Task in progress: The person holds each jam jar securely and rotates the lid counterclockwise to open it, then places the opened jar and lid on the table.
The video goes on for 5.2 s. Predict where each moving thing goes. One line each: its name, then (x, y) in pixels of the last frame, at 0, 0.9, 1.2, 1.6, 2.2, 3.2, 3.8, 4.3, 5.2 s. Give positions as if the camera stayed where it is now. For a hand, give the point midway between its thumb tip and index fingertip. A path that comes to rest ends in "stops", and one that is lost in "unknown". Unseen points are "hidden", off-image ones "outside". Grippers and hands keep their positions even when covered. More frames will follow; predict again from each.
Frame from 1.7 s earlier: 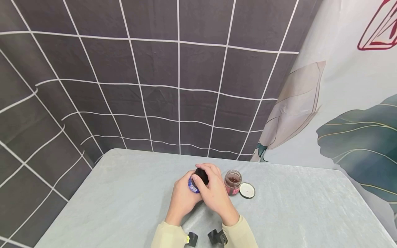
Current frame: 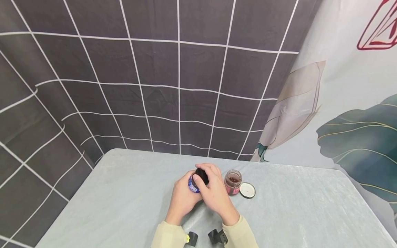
left hand: (207, 182) (207, 182) (207, 182) (206, 182) (206, 182) (205, 182) (203, 181) (201, 181) (199, 180)

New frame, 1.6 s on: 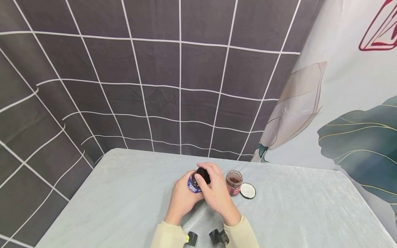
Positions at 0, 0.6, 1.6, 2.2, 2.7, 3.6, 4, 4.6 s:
left hand: (207, 183) (207, 183) (206, 182) (204, 181) (201, 181) (199, 181) (199, 180) (197, 178)
right hand: (198, 171) (198, 171) (199, 171) (199, 169) (201, 168) (204, 166) stops

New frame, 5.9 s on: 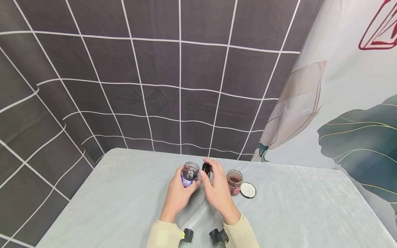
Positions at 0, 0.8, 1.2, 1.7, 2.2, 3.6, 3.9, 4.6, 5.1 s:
glass jam jar with blue label: (190, 175) (188, 175) (187, 174) (186, 174) (184, 174) stops
black jar lid with white inside: (207, 170) (205, 170) (205, 170) (204, 170) (203, 170) (203, 171) (201, 172) stops
left hand: (195, 174) (193, 173) (192, 173) (191, 173) (189, 172) stops
right hand: (205, 166) (203, 167) (203, 168) (203, 167) (203, 168) (201, 170) (200, 171) stops

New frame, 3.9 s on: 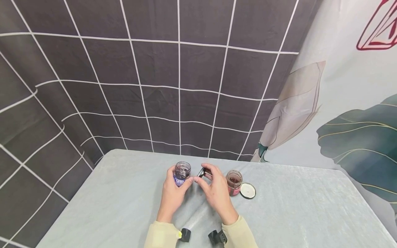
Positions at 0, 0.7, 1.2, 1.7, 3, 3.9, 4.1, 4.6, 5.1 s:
black jar lid with white inside: (201, 173) (199, 175) (199, 175) (199, 177) (198, 181) stops
right hand: (200, 172) (198, 175) (199, 175) (199, 176) (198, 181) (199, 181) (199, 182) stops

